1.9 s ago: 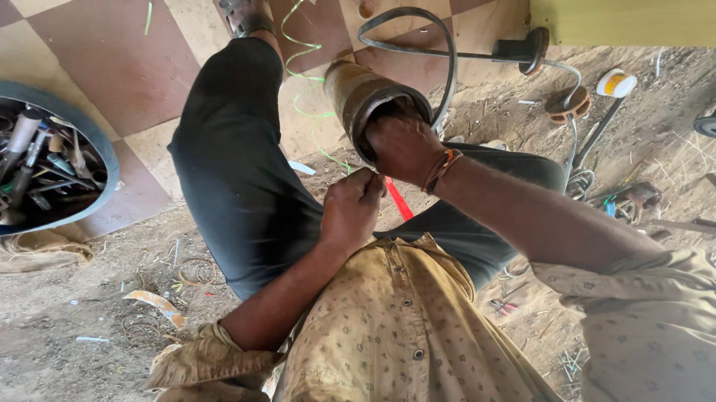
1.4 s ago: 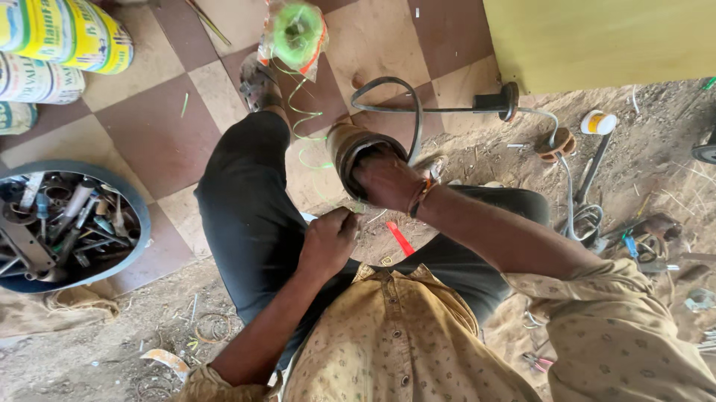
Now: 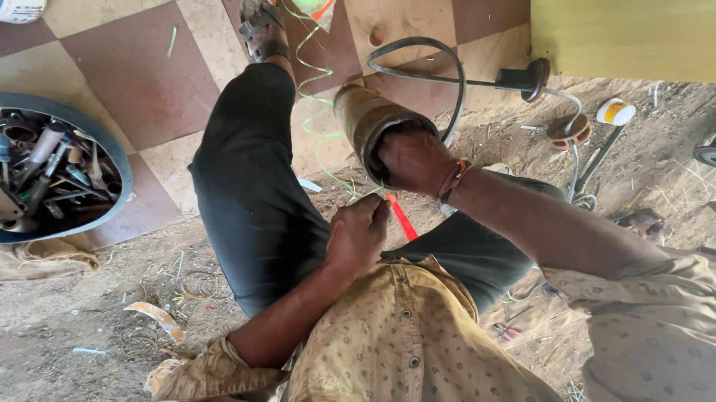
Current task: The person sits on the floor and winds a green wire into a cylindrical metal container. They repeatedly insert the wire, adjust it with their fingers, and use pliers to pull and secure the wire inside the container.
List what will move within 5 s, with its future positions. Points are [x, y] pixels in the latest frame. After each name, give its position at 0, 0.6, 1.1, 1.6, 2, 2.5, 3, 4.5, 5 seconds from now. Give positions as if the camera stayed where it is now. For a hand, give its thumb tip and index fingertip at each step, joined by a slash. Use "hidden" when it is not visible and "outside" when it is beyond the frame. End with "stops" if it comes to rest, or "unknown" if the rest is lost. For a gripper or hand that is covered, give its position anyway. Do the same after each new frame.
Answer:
rusty metal cylinder: [375, 125] [377, 130] [385, 133] [385, 133] [385, 133] [397, 140] [391, 135] [410, 137] [410, 137]
green twine strand: [347, 188] [370, 185] [400, 198] [386, 223] [386, 184] [394, 221] [377, 217] [362, 157] [367, 158]
left hand: [385, 205]/[379, 212] [364, 223]/[359, 203] [414, 296]/[394, 268] [387, 231]/[390, 224] [401, 181]/[392, 172] [390, 138]/[383, 140] [376, 132]/[371, 131] [372, 154]/[364, 149] [365, 167]/[357, 164]
right hand: [386, 169]/[390, 161] [409, 182]/[409, 174] [382, 219]/[371, 209] [404, 226]/[403, 219] [386, 214]/[382, 208] [437, 309]/[436, 296] [386, 333]/[376, 306] outside outside

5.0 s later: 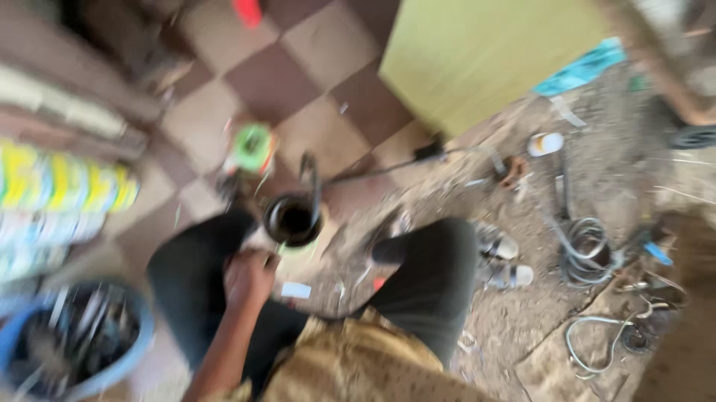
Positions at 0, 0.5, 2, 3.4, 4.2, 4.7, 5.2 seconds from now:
green twine strand: [279, 249] [275, 245] [279, 230] [294, 231] hidden hidden hidden
metal scissors: hidden hidden [299, 264] [292, 256] [488, 178] hidden hidden
left hand: [279, 256]/[272, 256] [268, 250]/[265, 250] [288, 230]/[282, 227] [288, 229]/[284, 231] [260, 241]/[231, 209] [264, 252]/[265, 255] [283, 218]/[269, 208]

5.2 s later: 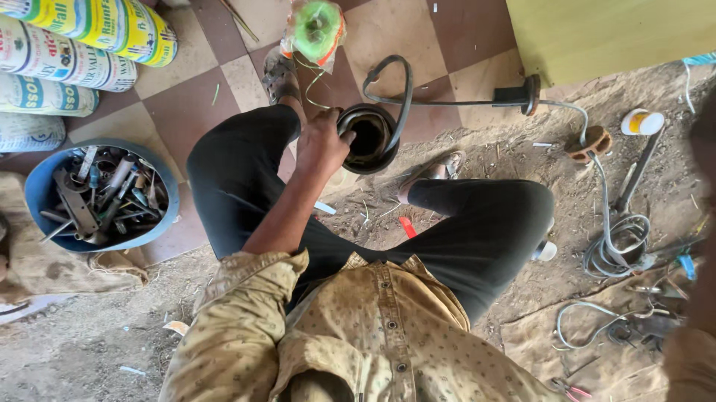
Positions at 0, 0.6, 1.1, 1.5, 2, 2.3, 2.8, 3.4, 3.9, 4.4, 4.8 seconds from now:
rusty metal cylinder: [367, 137] [363, 137] [361, 133] [389, 142] [380, 139] [382, 141] [381, 139] [386, 145] stops
black power cable: [399, 60] [399, 60] [399, 60] [323, 119] [339, 120] stops
left hand: [350, 129]/[337, 113] [340, 112]/[341, 99] [371, 108]/[381, 97] [385, 152]/[351, 134] [367, 204]/[369, 181] [359, 176]/[363, 175] [370, 177]/[378, 165] [248, 37]/[255, 46] [276, 44]/[284, 51] [298, 22]/[307, 24] [362, 82]/[368, 78]
right hand: [678, 71]/[665, 80] [407, 125]/[405, 118] [396, 111]/[389, 105] [361, 131]/[367, 119] [402, 149]/[406, 145] [406, 164]/[408, 162] [408, 167]/[407, 164] [428, 152]/[424, 145] outside outside outside

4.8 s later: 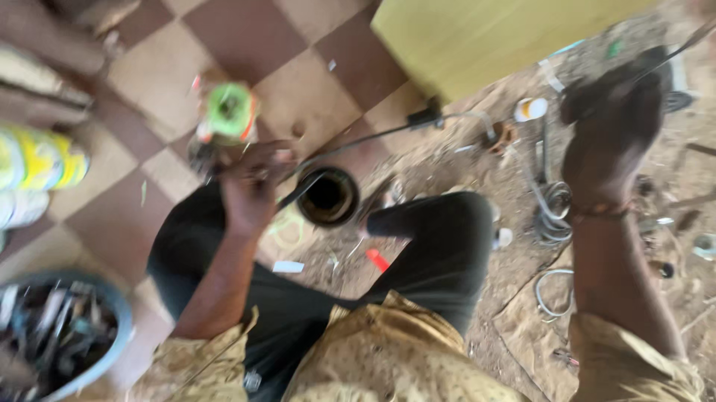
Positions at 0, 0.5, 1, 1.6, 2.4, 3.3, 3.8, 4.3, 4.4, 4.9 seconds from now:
thin black rod tool with taped band: [666, 61] [372, 252] [373, 158] [326, 173] [331, 212] [334, 225] [337, 227] [336, 223] [336, 222] [324, 203]
left hand: [285, 156]/[289, 150] [330, 295]/[333, 291] [310, 220]/[299, 214] [304, 233]/[296, 231] [323, 272]/[324, 267] [329, 284]/[329, 274] [246, 179]/[242, 177] [248, 183]/[242, 183] [250, 186]/[243, 186] [241, 182]/[234, 182]
right hand: [621, 87]/[602, 91] [366, 280]/[354, 254] [388, 193]/[389, 179] [349, 203]/[347, 199] [347, 236]/[348, 229] [362, 295]/[358, 291] [374, 288]/[364, 285] [376, 280]/[368, 276] [376, 279]/[369, 274] [348, 276]/[339, 256]

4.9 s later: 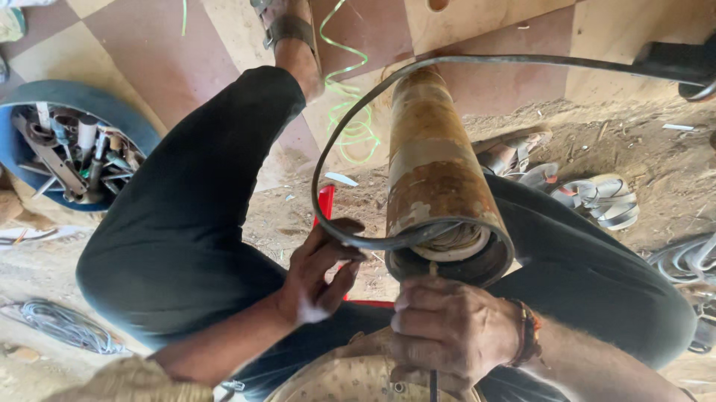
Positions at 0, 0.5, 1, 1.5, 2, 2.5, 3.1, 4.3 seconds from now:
green twine strand: [354, 123] [358, 117] [313, 210] [321, 267] [365, 259] [369, 308] [436, 316] [475, 295]
thin black rod tool with taped band: [433, 324] [419, 301] [432, 357] stops
left hand: [319, 62]/[309, 55] [327, 98]/[319, 99] [366, 311]/[368, 301] [214, 334]/[209, 318] [264, 349]/[258, 333] [333, 371]/[320, 351] [394, 352]/[389, 344] [398, 347]/[399, 345]
right hand: [411, 381]/[411, 345] [402, 356]/[381, 340] [450, 337]/[444, 337] [501, 265]/[508, 257] [484, 270]/[483, 258] [386, 371]/[379, 361] outside outside/[409, 389]

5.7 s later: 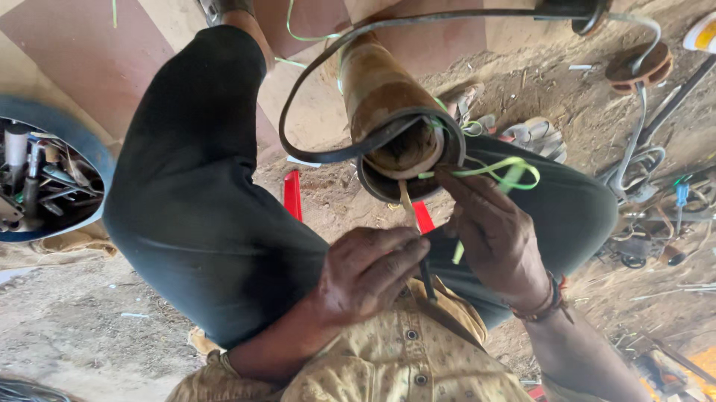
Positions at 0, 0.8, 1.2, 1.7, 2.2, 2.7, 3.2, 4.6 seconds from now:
green twine strand: [492, 170] [490, 122] [507, 126] [480, 145] [456, 126] [467, 177] [474, 186] [490, 141]
left hand: [423, 262]/[420, 243] [408, 288]/[430, 253] [404, 289]/[427, 253] [410, 281]/[425, 250] [382, 239]/[390, 221] [383, 201]/[395, 199] [391, 207]/[399, 204] [324, 200]/[330, 195]
right hand: [471, 213]/[453, 176] [401, 184]/[399, 169] [407, 187]/[414, 182] [421, 185]/[425, 184] [426, 170]/[408, 157] [442, 226]/[412, 197] [440, 227]/[419, 199] [428, 182]/[433, 181]

